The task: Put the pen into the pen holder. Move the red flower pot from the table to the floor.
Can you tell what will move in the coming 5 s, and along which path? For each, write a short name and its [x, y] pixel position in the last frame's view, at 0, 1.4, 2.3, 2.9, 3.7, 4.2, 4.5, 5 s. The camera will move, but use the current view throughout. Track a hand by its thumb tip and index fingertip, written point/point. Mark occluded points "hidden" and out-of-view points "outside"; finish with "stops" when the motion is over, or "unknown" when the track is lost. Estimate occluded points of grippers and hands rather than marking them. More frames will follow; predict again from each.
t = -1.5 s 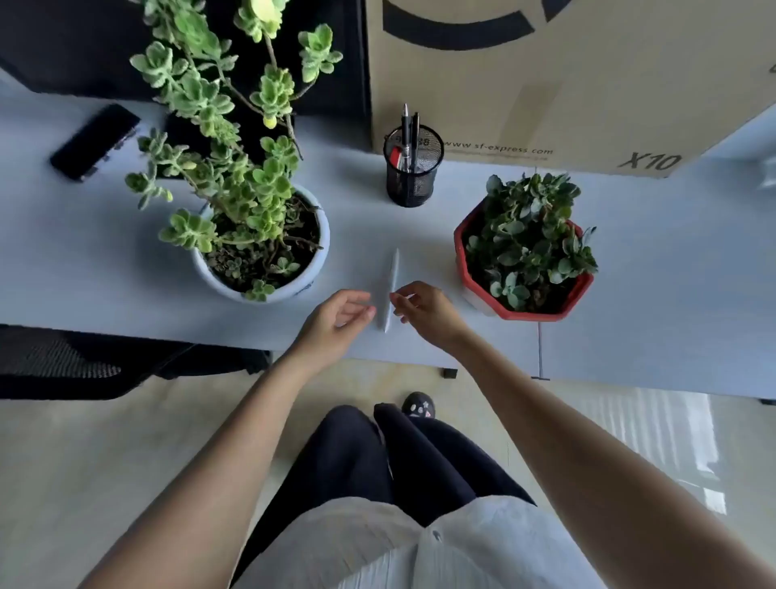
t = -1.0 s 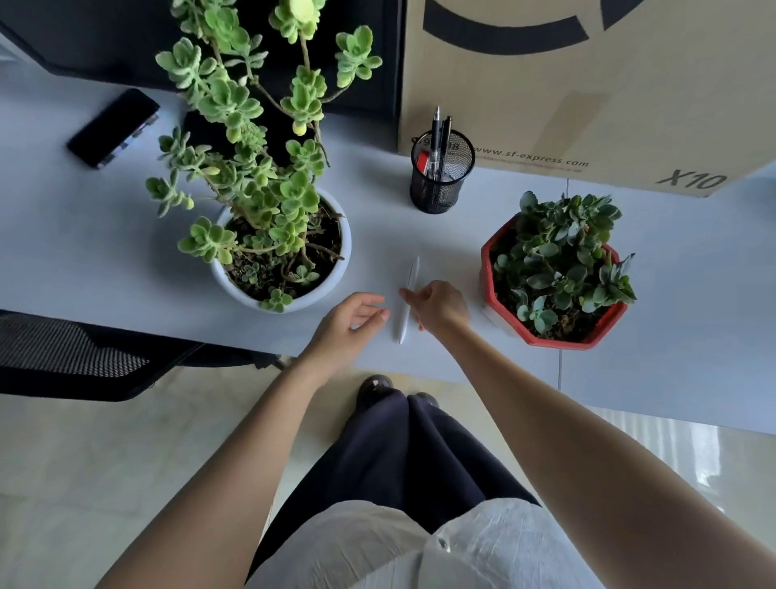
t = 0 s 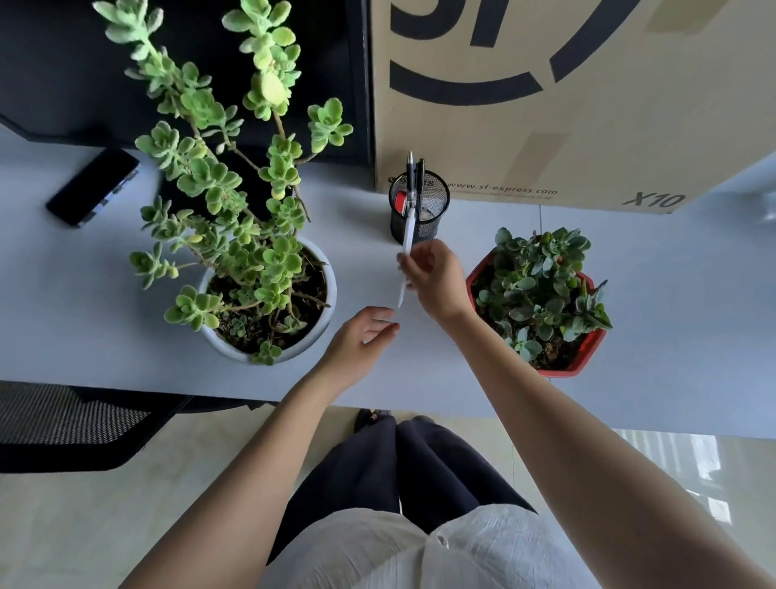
white pen: [406, 255] [429, 189] stops
left hand: [395, 326]/[397, 313] [409, 280]/[410, 270] [425, 293]/[428, 282] [459, 347]/[461, 334] [507, 346]/[490, 310] [512, 346]/[491, 297] [524, 350]/[498, 302] [518, 351]/[496, 306]
right hand: [400, 253]/[409, 259] [428, 190]/[429, 194] [445, 226]/[444, 229] [510, 358]/[505, 355] [589, 370]/[584, 351] [570, 352]/[566, 319] [566, 354]/[554, 319] [563, 357]/[545, 323]

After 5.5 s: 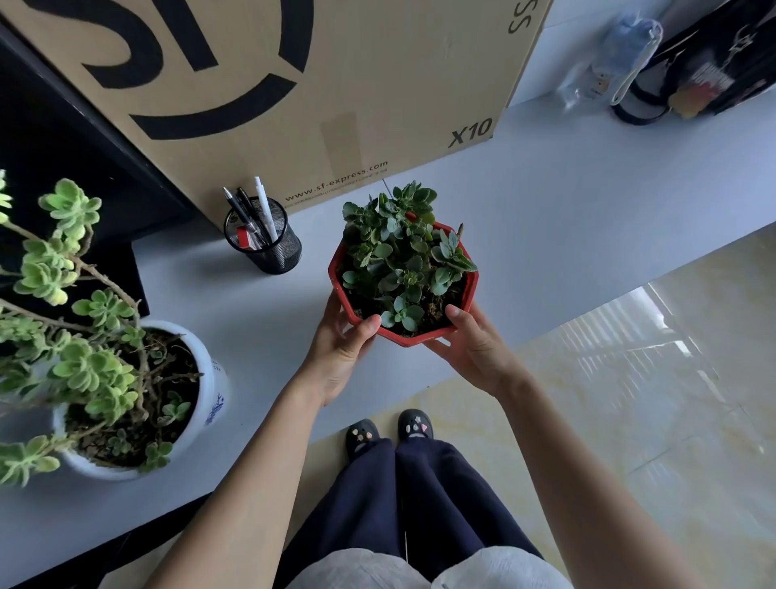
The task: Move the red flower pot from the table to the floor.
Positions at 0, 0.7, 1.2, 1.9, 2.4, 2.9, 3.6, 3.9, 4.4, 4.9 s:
red flower pot with small plant: [404, 278] [509, 298] [721, 322] outside outside outside outside outside outside outside
left hand: [390, 320]/[374, 282] [469, 335]/[459, 280] [644, 345]/[620, 284] outside outside outside outside outside outside outside
right hand: [438, 310]/[428, 283] [528, 342]/[516, 311] [718, 377]/[666, 334] outside outside outside outside outside outside outside

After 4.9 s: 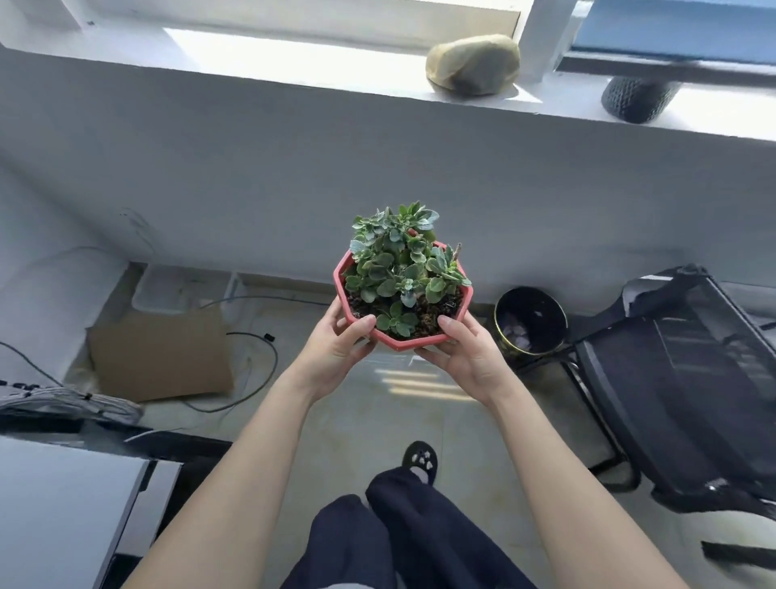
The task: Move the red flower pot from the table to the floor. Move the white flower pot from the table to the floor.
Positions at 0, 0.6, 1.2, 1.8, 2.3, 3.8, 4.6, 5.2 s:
red flower pot with small plant: [403, 289] [409, 265] [403, 301] [401, 316] [399, 317] [401, 317] [399, 302] [399, 302]
left hand: [378, 319]/[372, 294] [395, 286]/[389, 269] [393, 317]/[389, 304] [391, 329]/[387, 314] [389, 329]/[387, 317] [392, 327]/[389, 315] [388, 310]/[386, 308] [364, 278]/[364, 277]
right hand: [435, 323]/[427, 303] [428, 284]/[425, 277] [417, 317]/[416, 309] [412, 328]/[411, 322] [408, 329]/[408, 321] [412, 327]/[412, 320] [415, 314]/[416, 314] [386, 274]/[386, 278]

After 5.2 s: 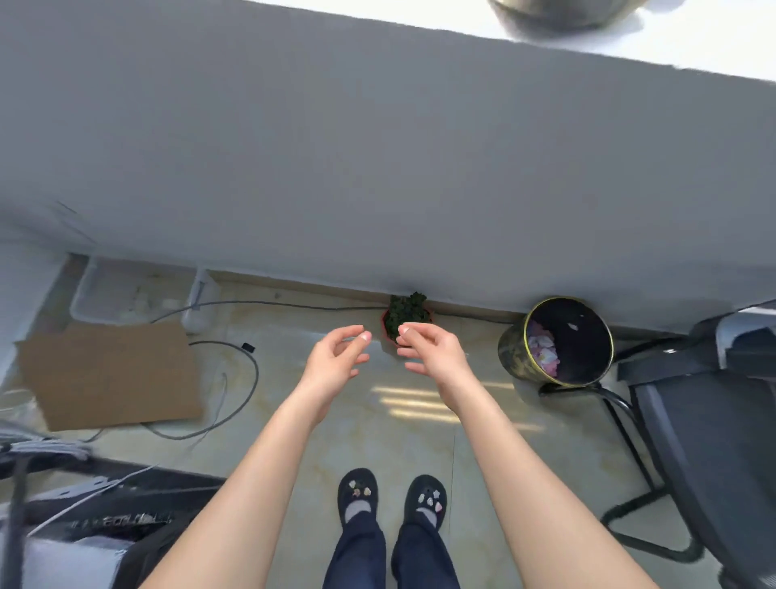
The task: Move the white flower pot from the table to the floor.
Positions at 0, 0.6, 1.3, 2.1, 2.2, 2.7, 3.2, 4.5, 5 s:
left hand: [367, 333]/[366, 328] [218, 405]/[224, 393] outside unknown
right hand: [400, 328]/[398, 329] [269, 373]/[277, 369] outside unknown

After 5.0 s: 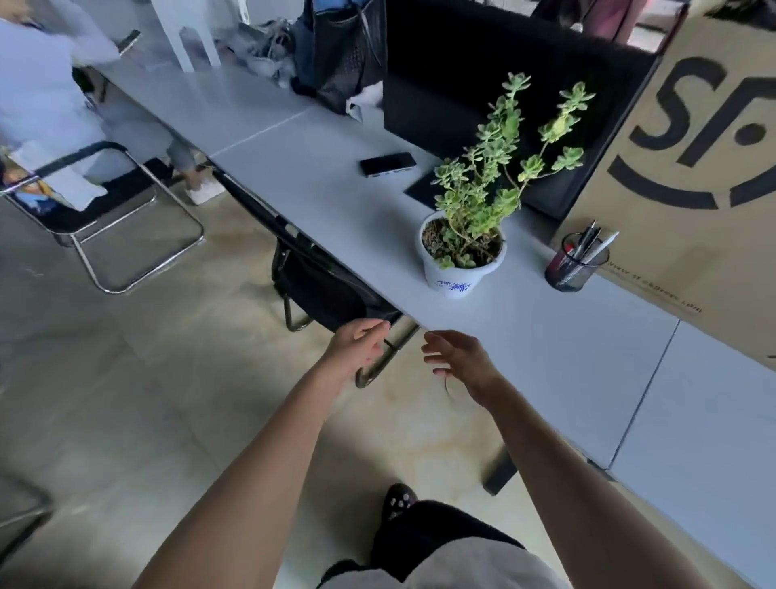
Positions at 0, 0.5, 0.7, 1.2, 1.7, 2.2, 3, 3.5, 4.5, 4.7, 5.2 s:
white flower pot with tall succulent: [461, 251] [461, 251] [461, 251] [461, 251] [460, 249] [459, 249] [473, 261] [524, 298] outside outside outside
left hand: [387, 323]/[386, 321] [413, 263]/[414, 267] [418, 252]/[420, 256] [429, 244]/[431, 242] [433, 250]/[435, 238] [431, 248]/[441, 233] [441, 256]/[456, 242] [484, 284]/[507, 273] outside outside outside
right hand: [427, 336]/[424, 339] [456, 284]/[452, 290] [467, 273]/[462, 280] [469, 266]/[472, 267] [462, 252]/[466, 261] [460, 255]/[465, 265] [474, 275]/[475, 278] [519, 325]/[521, 319] outside outside outside

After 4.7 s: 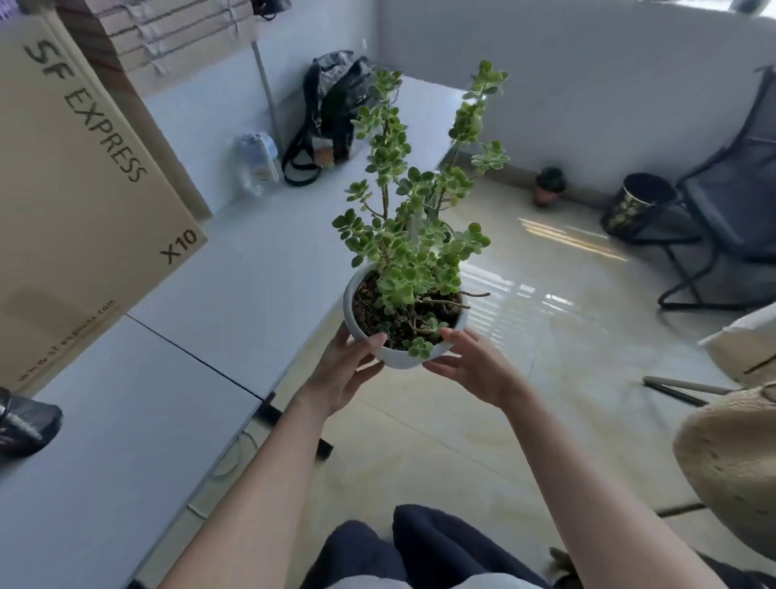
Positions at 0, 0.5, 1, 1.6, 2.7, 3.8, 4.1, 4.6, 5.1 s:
white flower pot with tall succulent: [406, 311] [503, 243] [544, 182] [580, 135] [585, 58] [567, 32] [559, 36] [547, 63] [534, 102]
left hand: [388, 339]/[378, 314] [483, 259]/[477, 240] [524, 188]/[521, 176] [567, 138]/[558, 135] [573, 59]/[568, 60] [558, 34]/[555, 35] [551, 37]/[547, 38] [545, 56]/[536, 68] [532, 95]/[525, 103]
right hand: [438, 334]/[427, 327] [529, 263]/[515, 266] [561, 200]/[548, 208] [598, 145]/[589, 151] [599, 64]/[590, 73] [579, 34]/[573, 44] [570, 39]/[564, 46] [557, 66]/[554, 71] [542, 108]/[540, 110]

